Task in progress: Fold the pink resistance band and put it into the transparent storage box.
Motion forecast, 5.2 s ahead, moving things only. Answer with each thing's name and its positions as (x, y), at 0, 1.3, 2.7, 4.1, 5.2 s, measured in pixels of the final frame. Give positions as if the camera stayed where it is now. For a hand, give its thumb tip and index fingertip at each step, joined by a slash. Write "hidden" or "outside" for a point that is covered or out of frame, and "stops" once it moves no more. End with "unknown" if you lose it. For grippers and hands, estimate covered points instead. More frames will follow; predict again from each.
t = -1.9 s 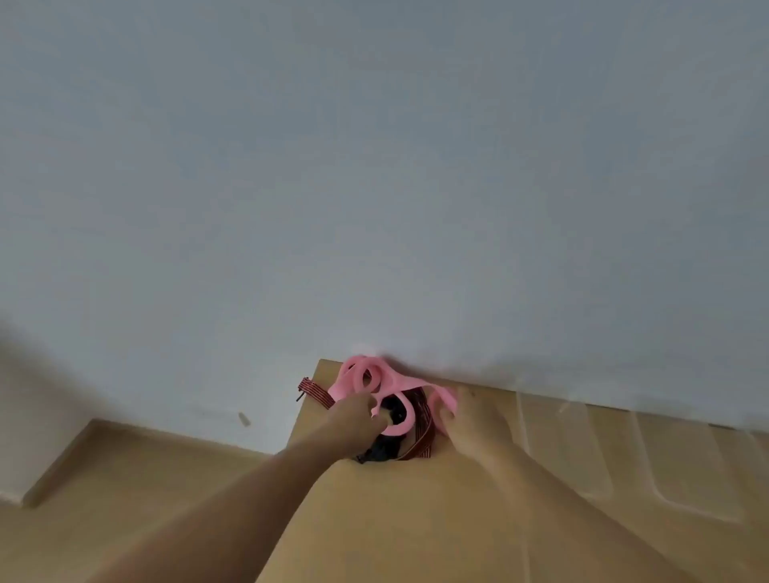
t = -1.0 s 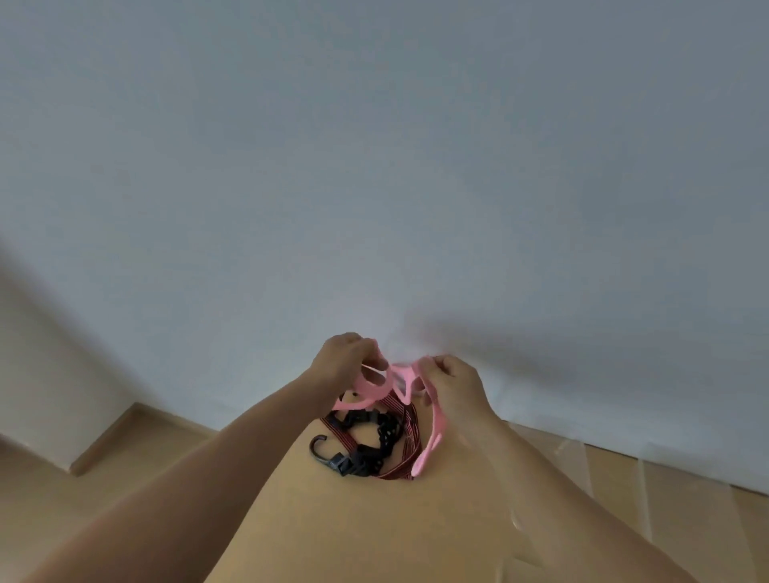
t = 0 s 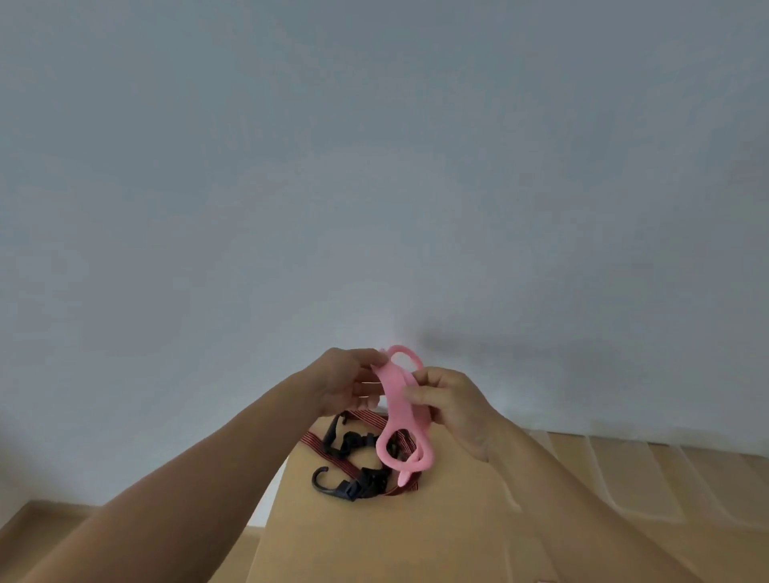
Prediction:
pink figure-eight resistance band: (400, 409) (352, 343) (370, 502) outside outside
pink figure-eight resistance band: (407, 421) (430, 359) (411, 496) outside outside
left hand: (386, 361)/(389, 372) (394, 301)/(390, 312) (452, 418)/(464, 383) outside/(550, 573) (491, 541)/(481, 510)
right hand: (399, 394)/(396, 394) (457, 336)/(455, 335) (480, 390)/(469, 395) (569, 575)/(562, 572) (559, 550)/(559, 543)

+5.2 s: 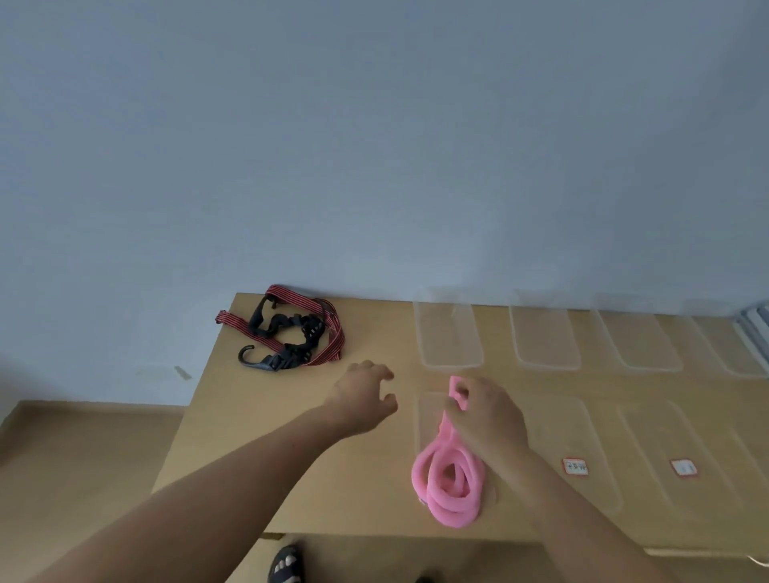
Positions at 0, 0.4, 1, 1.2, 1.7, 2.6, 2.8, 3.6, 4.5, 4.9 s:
pink figure-eight resistance band: (447, 460) (315, 431) stops
pink figure-eight resistance band: (453, 457) (383, 418) stops
black elastic band with hooks: (282, 337) (282, 337) (266, 327) (256, 274) (238, 230) (309, 282) (339, 313) (325, 221) (202, 70) (253, 159)
red striped strap with hooks: (317, 320) (317, 320) (317, 320) (317, 320) (317, 320) (317, 320) (309, 319) (290, 256) (227, 205) (222, 177)
left hand: (393, 392)/(390, 369) (261, 353)/(263, 337) (230, 341)/(229, 314) (237, 311)/(230, 278) (216, 231)/(227, 226) (267, 263)/(275, 250) (304, 331)/(309, 314) (273, 174)/(274, 195) (230, 177)/(235, 194) (169, 76)/(185, 79)
right hand: (453, 394)/(457, 390) (327, 351)/(324, 329) (278, 337)/(281, 325) (263, 251)/(264, 258) (292, 205)/(299, 238) (301, 280)/(300, 275) (326, 296)/(333, 310) (294, 220)/(310, 211) (161, 61)/(165, 62) (197, 141)/(224, 137)

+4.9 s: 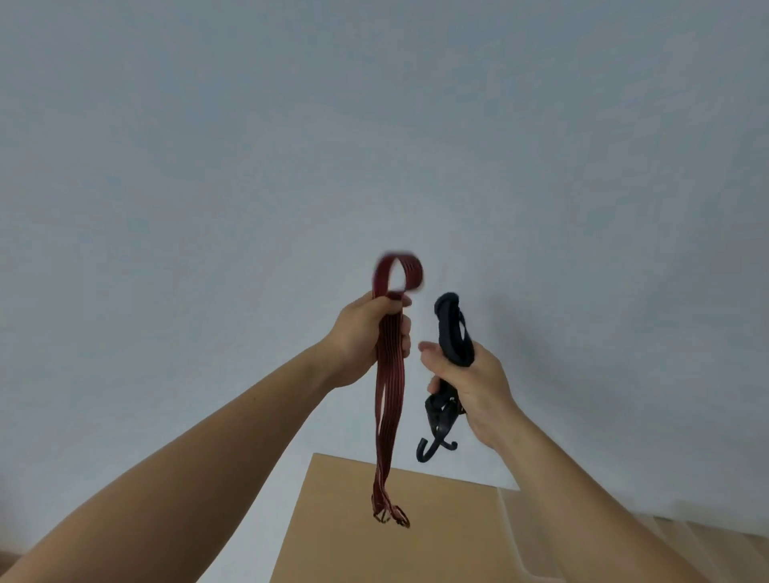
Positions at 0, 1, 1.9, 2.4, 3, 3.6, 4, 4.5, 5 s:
black elastic band with hooks: (449, 370) (458, 377) outside outside outside outside outside stops
red striped strap with hooks: (389, 367) (407, 366) outside hidden outside outside outside outside outside
left hand: (398, 308)/(408, 310) (376, 372)/(352, 397) (635, 503)/(631, 510) outside outside outside outside outside outside
right hand: (420, 357)/(424, 350) (428, 377)/(446, 370) (715, 492)/(733, 507) outside outside outside outside outside outside

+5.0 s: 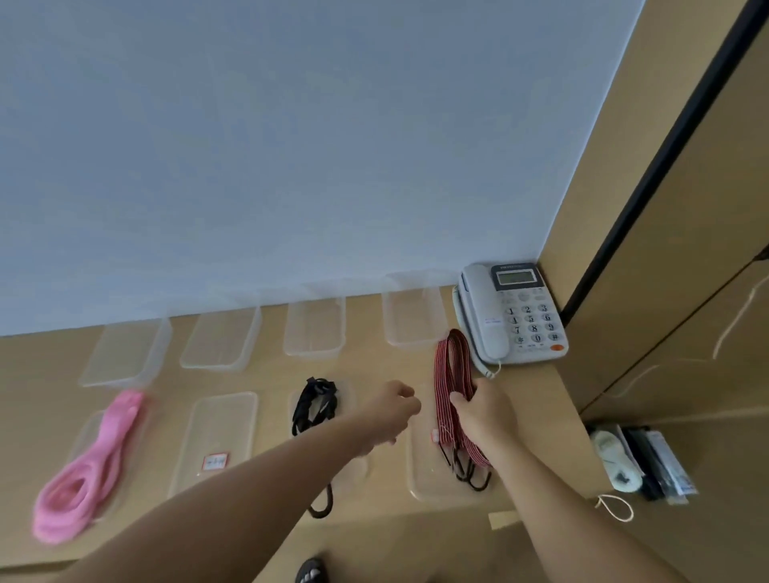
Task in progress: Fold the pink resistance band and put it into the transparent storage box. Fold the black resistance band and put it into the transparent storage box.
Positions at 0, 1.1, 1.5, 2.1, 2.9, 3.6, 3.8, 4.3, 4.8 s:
left hand: (414, 405)/(410, 395) outside unknown
right hand: (453, 390)/(462, 391) outside unknown

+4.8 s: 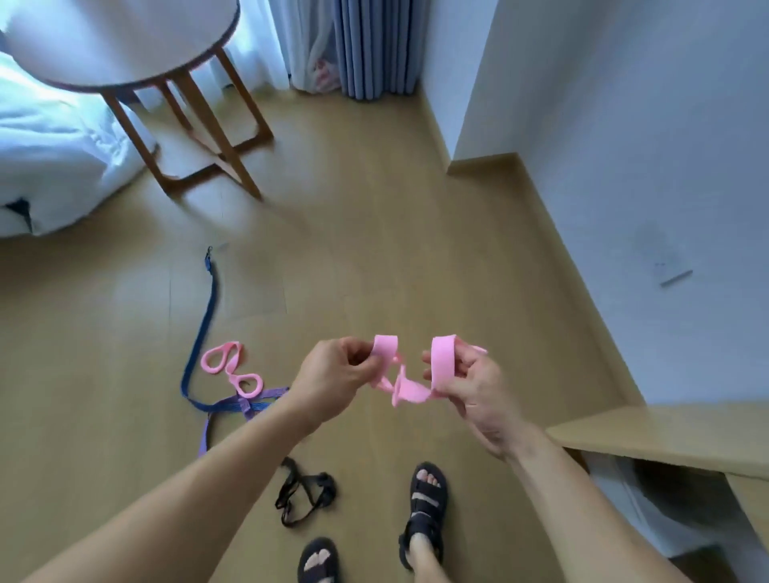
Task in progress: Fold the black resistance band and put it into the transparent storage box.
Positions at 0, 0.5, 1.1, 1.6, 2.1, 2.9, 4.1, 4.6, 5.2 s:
pink figure-eight resistance band: (387, 365) outside hidden hidden hidden hidden hidden hidden hidden
pink figure-eight resistance band: (440, 365) outside hidden hidden hidden hidden outside outside outside
left hand: (384, 353)/(385, 366) (450, 553)/(575, 536) unknown
right hand: (430, 389)/(422, 358) outside/(658, 547) unknown

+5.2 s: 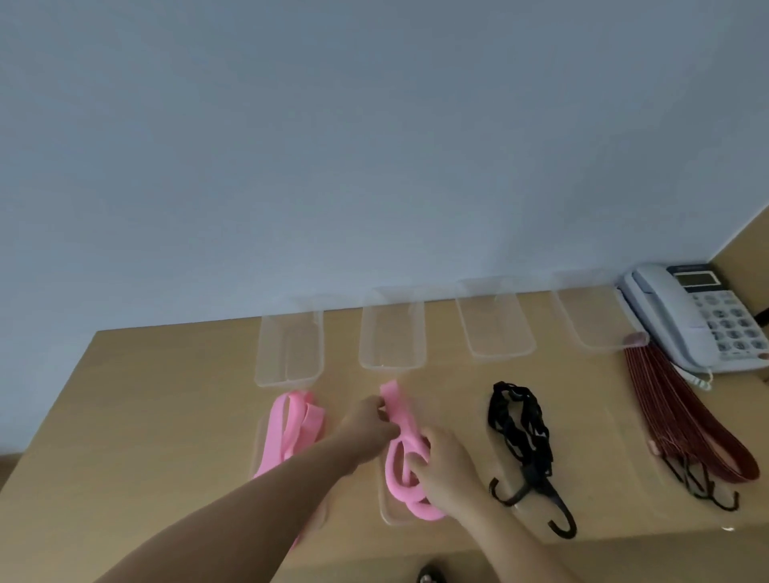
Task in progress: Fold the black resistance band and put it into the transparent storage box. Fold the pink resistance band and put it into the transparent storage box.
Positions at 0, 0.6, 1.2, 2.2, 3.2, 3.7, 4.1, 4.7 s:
left hand: (389, 430)/(393, 413) (345, 442)/(345, 408) outside unknown
right hand: (412, 449)/(410, 439) (400, 452)/(398, 438) outside unknown

